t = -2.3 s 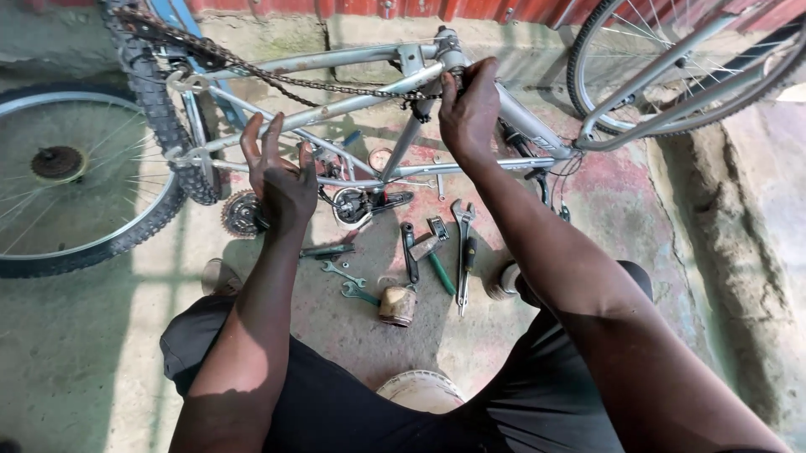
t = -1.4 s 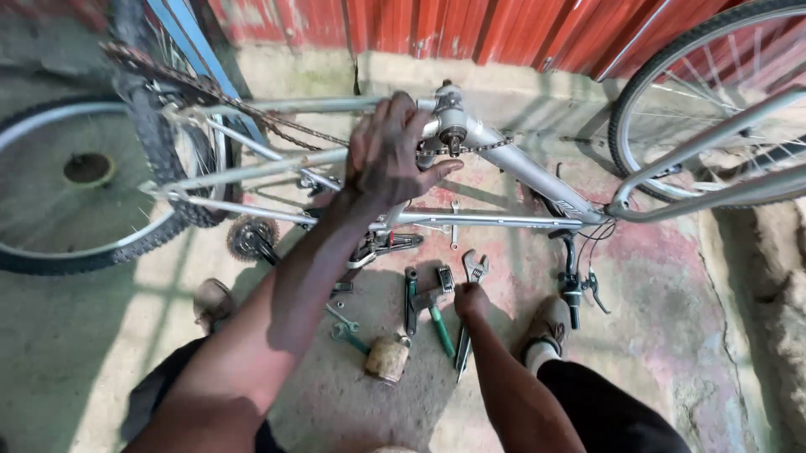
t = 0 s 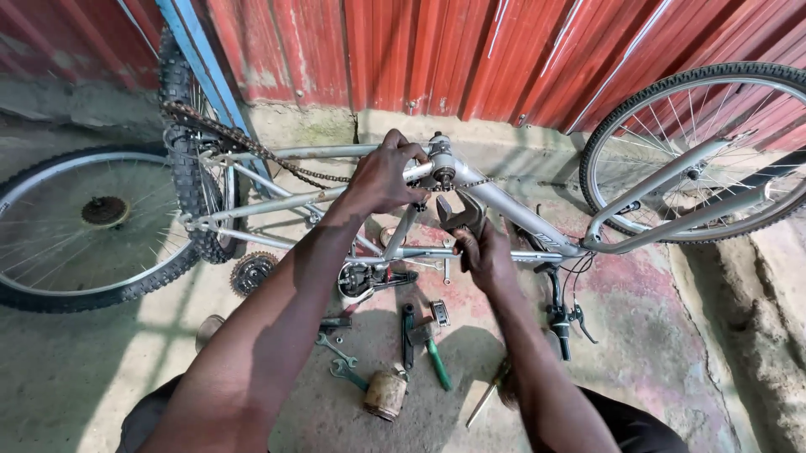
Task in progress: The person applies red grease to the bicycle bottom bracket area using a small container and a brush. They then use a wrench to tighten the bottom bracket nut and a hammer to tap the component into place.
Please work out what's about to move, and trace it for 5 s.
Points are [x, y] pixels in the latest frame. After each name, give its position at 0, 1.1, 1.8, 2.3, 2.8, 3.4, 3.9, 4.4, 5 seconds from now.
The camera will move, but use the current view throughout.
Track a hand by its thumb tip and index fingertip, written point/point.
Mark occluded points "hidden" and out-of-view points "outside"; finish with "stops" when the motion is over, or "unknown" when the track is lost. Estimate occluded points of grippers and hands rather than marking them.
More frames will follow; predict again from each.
large steel adjustable wrench: [471, 239] [528, 211] [507, 225] [484, 265] [469, 235] [462, 273] [472, 301] [459, 305] [447, 284]
left hand: [420, 192]/[420, 162] [434, 202]/[419, 165] [431, 200]/[421, 166] [427, 198]/[420, 163] [427, 197]/[420, 166] [431, 189]/[425, 169] [451, 241]/[453, 245] [425, 224]/[437, 235] [441, 238]/[432, 239]
right hand: [454, 230]/[462, 233] [488, 214]/[500, 196] [480, 226]/[491, 225] [465, 243]/[467, 269] [453, 210]/[449, 227] [461, 244]/[459, 253] [464, 259]/[455, 275] [454, 268]/[438, 287] [442, 274]/[432, 298]

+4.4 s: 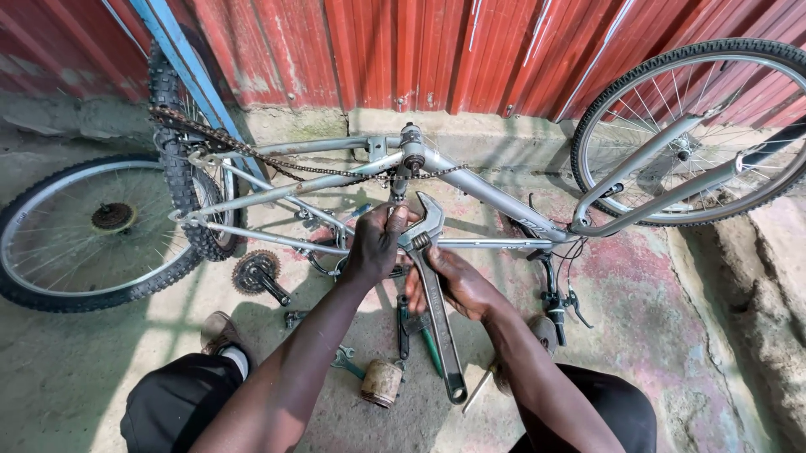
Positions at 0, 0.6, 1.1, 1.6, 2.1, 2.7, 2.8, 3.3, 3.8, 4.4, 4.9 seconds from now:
large steel adjustable wrench: [429, 283] [419, 265] stops
left hand: [397, 209]/[413, 220] [414, 222]/[407, 224] [411, 226]/[405, 227] [406, 218]/[403, 235] [416, 224]/[405, 230] [412, 222]/[408, 239] [418, 226]/[413, 234] [418, 225]/[409, 236] [422, 227]/[412, 240] [416, 225]/[410, 232] [427, 233]/[414, 235]
right hand: [427, 249]/[414, 269] [417, 257]/[409, 280] [414, 260]/[409, 281] [411, 261]/[408, 281] stops

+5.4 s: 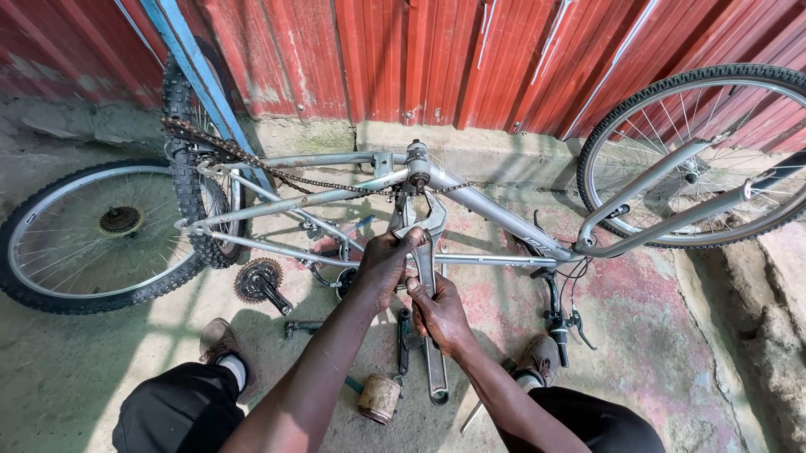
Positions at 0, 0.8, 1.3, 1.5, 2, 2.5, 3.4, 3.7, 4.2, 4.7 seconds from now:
large steel adjustable wrench: [426, 281] [432, 275] [436, 230] [438, 223] stops
left hand: [429, 236]/[420, 247] [437, 244]/[429, 245] [424, 213]/[417, 210] [426, 210]/[425, 206] [422, 212]/[427, 207] [428, 198]/[432, 189] [435, 195]/[432, 195] stops
right hand: [413, 279]/[413, 293] [429, 265]/[416, 281] [433, 222]/[431, 241] [436, 210]/[434, 236] [434, 209]/[439, 230] [432, 211]/[438, 232] [430, 215]/[434, 231] [436, 214]/[435, 234] [436, 208]/[437, 226] [428, 212]/[434, 227]

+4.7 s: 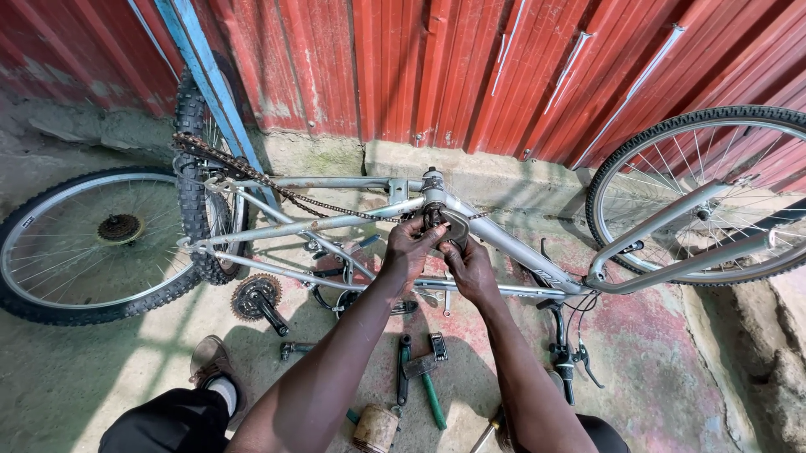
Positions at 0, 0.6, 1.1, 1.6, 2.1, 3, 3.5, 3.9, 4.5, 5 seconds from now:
large steel adjustable wrench: [456, 258] [457, 261] [455, 258] [455, 259] [456, 261] [457, 262] [457, 260] [456, 266] [441, 266] [378, 264]
left hand: [448, 226]/[446, 220] [449, 225]/[447, 219] [448, 226]/[447, 221] [443, 224]/[442, 226] [440, 224]/[440, 226] [477, 222]/[428, 230] [472, 218]/[429, 227] [471, 219]/[428, 228] [322, 186]/[314, 202] [319, 190]/[304, 218]
right hand: [441, 244]/[446, 260] [445, 244]/[443, 251] [445, 242]/[445, 254] [442, 244]/[445, 249] [445, 245]/[446, 247] [450, 250]/[453, 243] [447, 246]/[449, 239] [453, 250]/[451, 230] [442, 243]/[433, 255] [419, 239]/[384, 251]

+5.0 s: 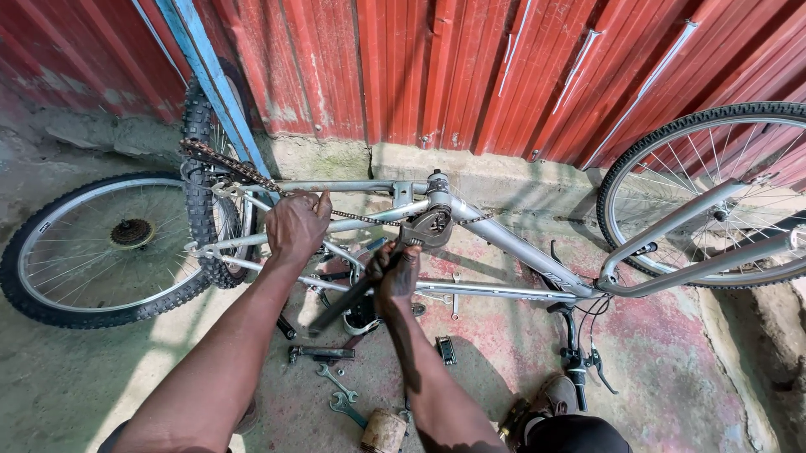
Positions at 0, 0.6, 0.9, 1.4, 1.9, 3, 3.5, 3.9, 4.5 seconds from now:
large steel adjustable wrench: [384, 267] [446, 275] [484, 275] [498, 256] [412, 263] [490, 259] [439, 264] [492, 256] [495, 254]
right hand: [426, 242]/[390, 254] [434, 260]/[436, 266] [459, 248]/[470, 255] [461, 237]/[481, 224] [437, 240]/[412, 261] [454, 238]/[472, 237] [441, 234]/[437, 245] [460, 237]/[482, 232] [459, 234]/[477, 232]

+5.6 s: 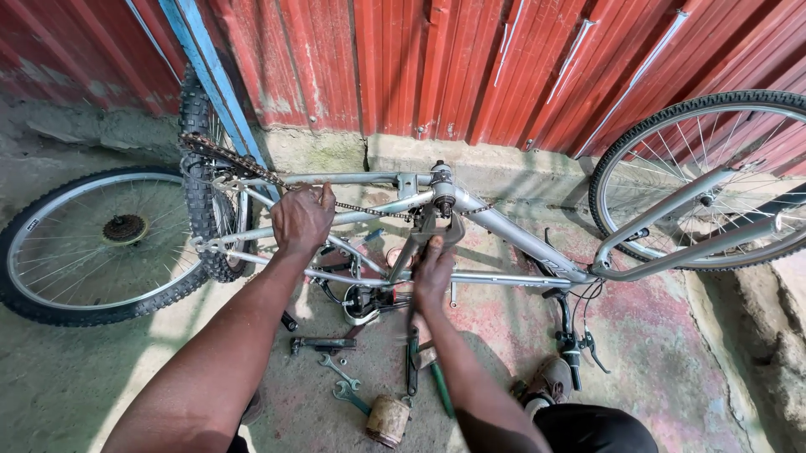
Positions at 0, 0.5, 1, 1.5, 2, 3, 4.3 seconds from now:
large steel adjustable wrench: [429, 264] [495, 242] [454, 251] [484, 245] [382, 244] [479, 247] [424, 257]
right hand: [441, 235]/[421, 254] [458, 224]/[479, 227] [449, 228]/[445, 249] [460, 228]/[469, 244] [434, 223]/[386, 228] [455, 225]/[463, 245] [445, 228]/[416, 249]

